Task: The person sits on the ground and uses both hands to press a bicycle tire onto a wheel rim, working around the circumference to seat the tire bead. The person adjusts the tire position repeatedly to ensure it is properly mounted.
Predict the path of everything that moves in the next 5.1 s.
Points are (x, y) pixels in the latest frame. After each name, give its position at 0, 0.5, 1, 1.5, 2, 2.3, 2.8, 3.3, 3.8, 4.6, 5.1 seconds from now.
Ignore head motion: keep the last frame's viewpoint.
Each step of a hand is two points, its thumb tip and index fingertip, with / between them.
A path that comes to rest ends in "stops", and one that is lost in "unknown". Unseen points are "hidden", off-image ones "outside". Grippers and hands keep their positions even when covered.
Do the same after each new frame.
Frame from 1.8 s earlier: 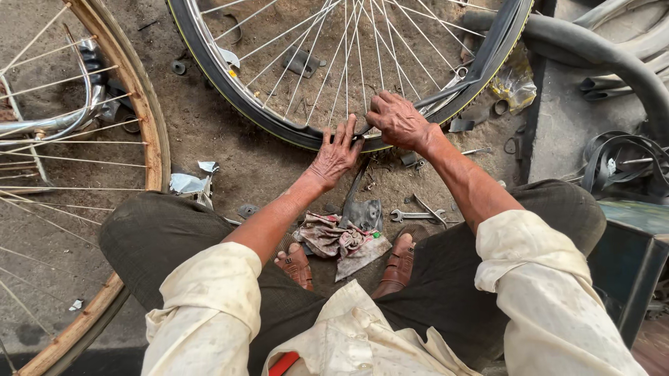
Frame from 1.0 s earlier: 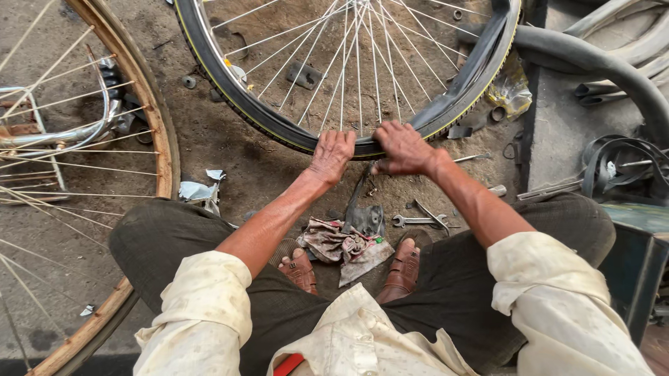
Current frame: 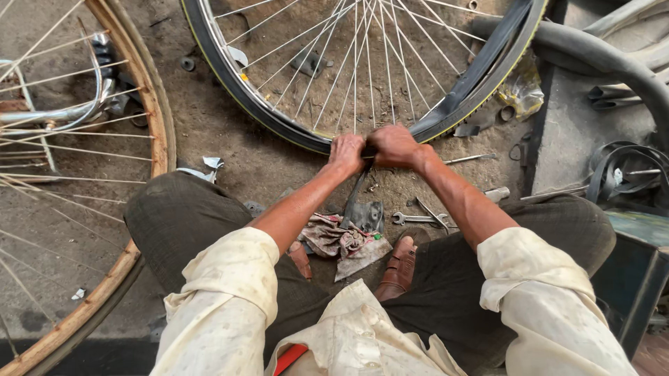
silver spoked bicycle wheel with black yellow-striped tire: (364, 50) (370, 46) (381, 53) (380, 55) (385, 65) (386, 68) (384, 61) (386, 58) (384, 60) (391, 58) (398, 57)
dark gray rubber inner tube: (486, 65) (491, 59) (493, 69) (496, 70) (491, 77) (491, 79) (493, 72) (503, 67) (502, 63) (511, 59) (512, 55)
left hand: (362, 156)/(361, 147) (288, 142)/(307, 119) (301, 151)/(313, 125) (311, 148)/(317, 133) (312, 153)/(322, 138) (327, 151)/(333, 138) (331, 133)/(325, 121) (322, 150)/(330, 137) (319, 137)/(332, 134) (326, 140)/(332, 141) (327, 140)/(330, 124)
right hand: (374, 154)/(375, 148) (374, 145)/(372, 140) (336, 150)/(331, 133) (337, 147)/(328, 140) (336, 152)/(337, 152) (349, 153)/(343, 149) (359, 150)/(362, 149) (358, 147)/(351, 143) (342, 148)/(345, 148) (345, 157)/(358, 146) (346, 151)/(347, 133)

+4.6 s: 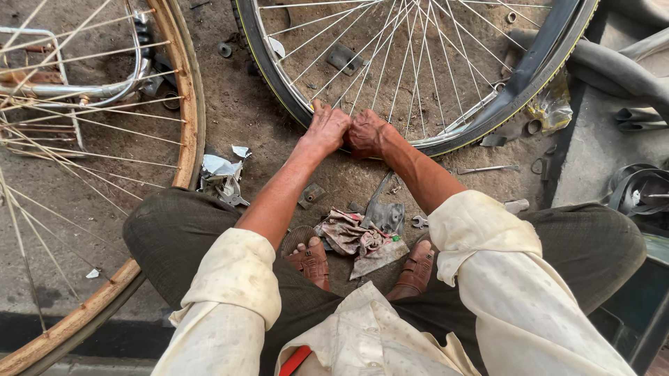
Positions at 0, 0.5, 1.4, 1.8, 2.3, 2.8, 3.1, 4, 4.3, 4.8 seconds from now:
silver spoked bicycle wheel with black yellow-striped tire: (410, 50) (418, 49) (382, 44) (374, 53) (378, 55) (382, 48) (385, 47) (385, 54) (393, 39) (388, 45)
dark gray rubber inner tube: (535, 61) (537, 57) (515, 72) (508, 78) (499, 82) (503, 85) (511, 80) (511, 73) (519, 57) (513, 64)
left hand: (334, 130)/(340, 132) (335, 131)/(339, 114) (317, 61)/(310, 68) (380, 161)/(393, 142) (360, 161)/(370, 140) (338, 151)/(345, 132) (341, 150)/(350, 134) (348, 147)/(355, 141) (355, 147)/(358, 139) (343, 122)/(328, 129)
right hand: (352, 150)/(367, 140) (354, 144)/(357, 125) (356, 150)/(358, 149) (475, 125)/(457, 109) (448, 126)/(442, 122) (434, 131)/(426, 129) (440, 142)/(430, 131) (424, 143)/(429, 142) (394, 147)/(397, 141) (382, 148)/(377, 134)

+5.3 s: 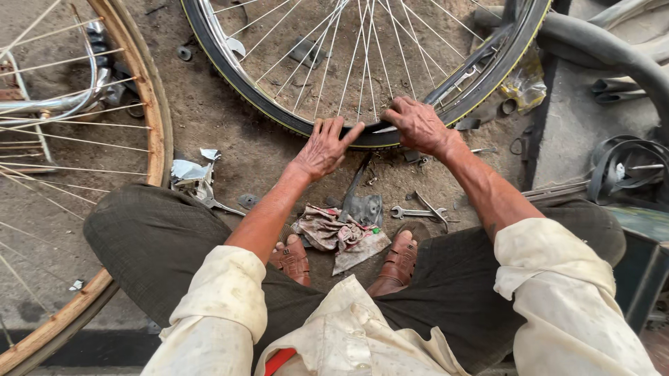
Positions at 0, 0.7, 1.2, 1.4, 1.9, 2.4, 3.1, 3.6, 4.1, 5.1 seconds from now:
silver spoked bicycle wheel with black yellow-striped tire: (364, 47) (363, 37) (365, 39) (366, 36) (376, 17) (374, 25) (378, 9) outside outside outside
dark gray rubber inner tube: (476, 61) (473, 55) (475, 60) (476, 57) (491, 45) (492, 48) (506, 27) (509, 18) (512, 12) outside
left hand: (337, 153)/(359, 125) (341, 137)/(346, 126) (331, 145)/(342, 131) (340, 147)/(349, 129) (343, 142)/(355, 126) (306, 131)/(327, 119) (331, 142)/(342, 126) (348, 143)/(341, 125) (352, 146)/(340, 128) (391, 101)/(393, 116)
right hand: (401, 128)/(387, 120) (384, 127)/(387, 131) (390, 150)/(386, 135) (392, 154)/(389, 134) (380, 135)/(387, 130) (350, 132)/(347, 123) (354, 130)/(357, 128) (339, 140)/(349, 128) (344, 140)/(350, 134) (395, 111)/(386, 104)

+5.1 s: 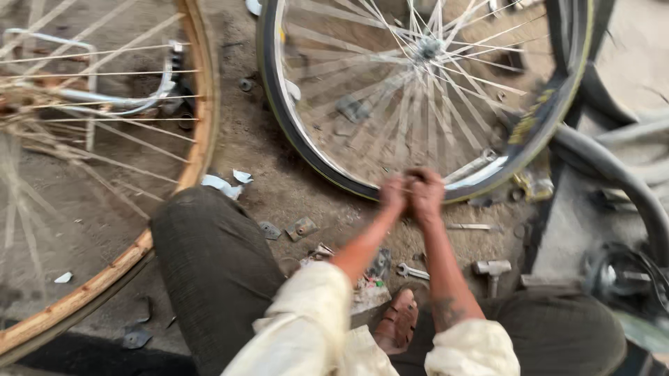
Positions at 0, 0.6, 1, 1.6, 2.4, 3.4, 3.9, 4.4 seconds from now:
silver spoked bicycle wheel with black yellow-striped tire: (423, 68) (428, 72) (429, 92) (418, 105) (411, 111) (405, 102) (398, 99) (393, 87)
dark gray rubber inner tube: (554, 89) (291, 32) (313, 107) (332, 117) (294, 109) (297, 100) (295, 95) (296, 83)
left hand: (412, 166)/(411, 179) (303, 76)/(305, 69) (313, 60)/(292, 56) (306, 66)/(298, 47) (327, 177)/(339, 166) (328, 180)/(342, 164) (342, 192)/(344, 179) (361, 190)/(361, 181)
right hand: (415, 175)/(407, 167) (366, 193)/(365, 180) (438, 193)/(436, 187) (385, 190)/(391, 182) (382, 200)/(376, 185) (377, 197)/(374, 188) (358, 192)/(369, 187) (368, 187)/(365, 179)

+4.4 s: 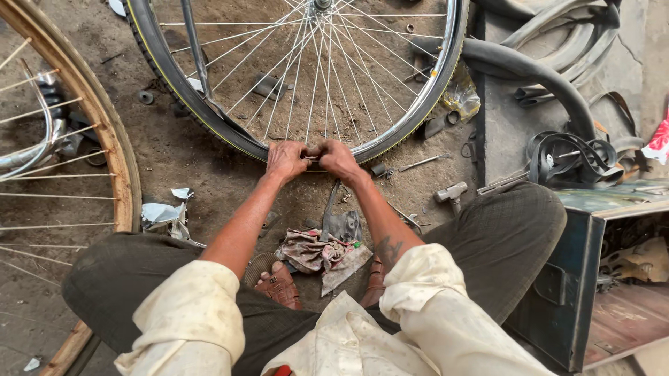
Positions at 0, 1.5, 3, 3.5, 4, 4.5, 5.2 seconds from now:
silver spoked bicycle wheel with black yellow-striped tire: (303, 52) (303, 72) (340, 62) (343, 61) (343, 62) (338, 44) (343, 44)
dark gray rubber inner tube: (203, 78) hidden (437, 39) (437, 38) (437, 38) (438, 15) outside
left hand: (311, 164)/(309, 156) (199, 92)/(178, 77) (241, 105)/(246, 111) (231, 97)/(239, 107) (232, 93)/(238, 112) (226, 92)/(226, 109) (228, 106)/(225, 113)
right hand: (315, 158)/(310, 152) (328, 152)/(314, 137) (277, 150)/(279, 141) (277, 138)/(272, 131) (285, 165)/(297, 151) (316, 162)/(320, 152) (283, 152)/(285, 136)

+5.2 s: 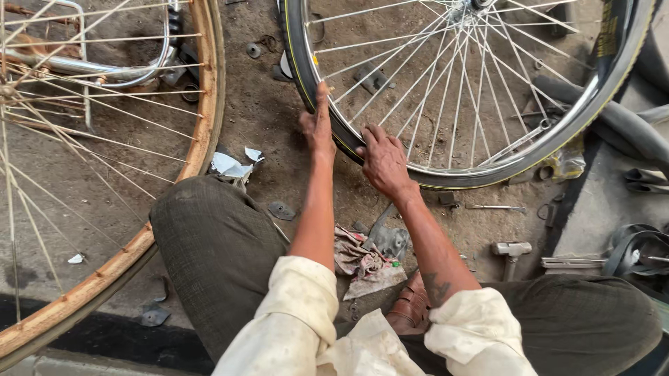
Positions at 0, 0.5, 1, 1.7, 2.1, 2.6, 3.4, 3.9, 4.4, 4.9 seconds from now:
silver spoked bicycle wheel with black yellow-striped tire: (465, 57) (458, 60) (460, 60) (460, 57) (464, 60) (456, 70) (458, 79) (456, 85) (454, 91) (452, 92)
dark gray rubber inner tube: (612, 37) (603, 32) (607, 29) (605, 21) (610, 16) hidden hidden hidden hidden hidden
left hand: (325, 83)/(314, 87) (326, 69)/(319, 99) (333, 79)/(331, 86) (330, 66)/(332, 81) (341, 77)/(339, 94) (340, 83)/(342, 89) (342, 90)/(338, 94) (344, 91)/(338, 94) (347, 93)/(340, 98) (344, 90)/(344, 105)
right hand: (357, 146)/(365, 130) (378, 161)/(378, 148) (355, 141)/(377, 157) (367, 150)/(385, 160) (370, 131)/(364, 122) (373, 138)/(374, 132) (381, 136)/(368, 123) (371, 131)/(373, 126) (356, 172)/(372, 127) (369, 156)/(386, 147)

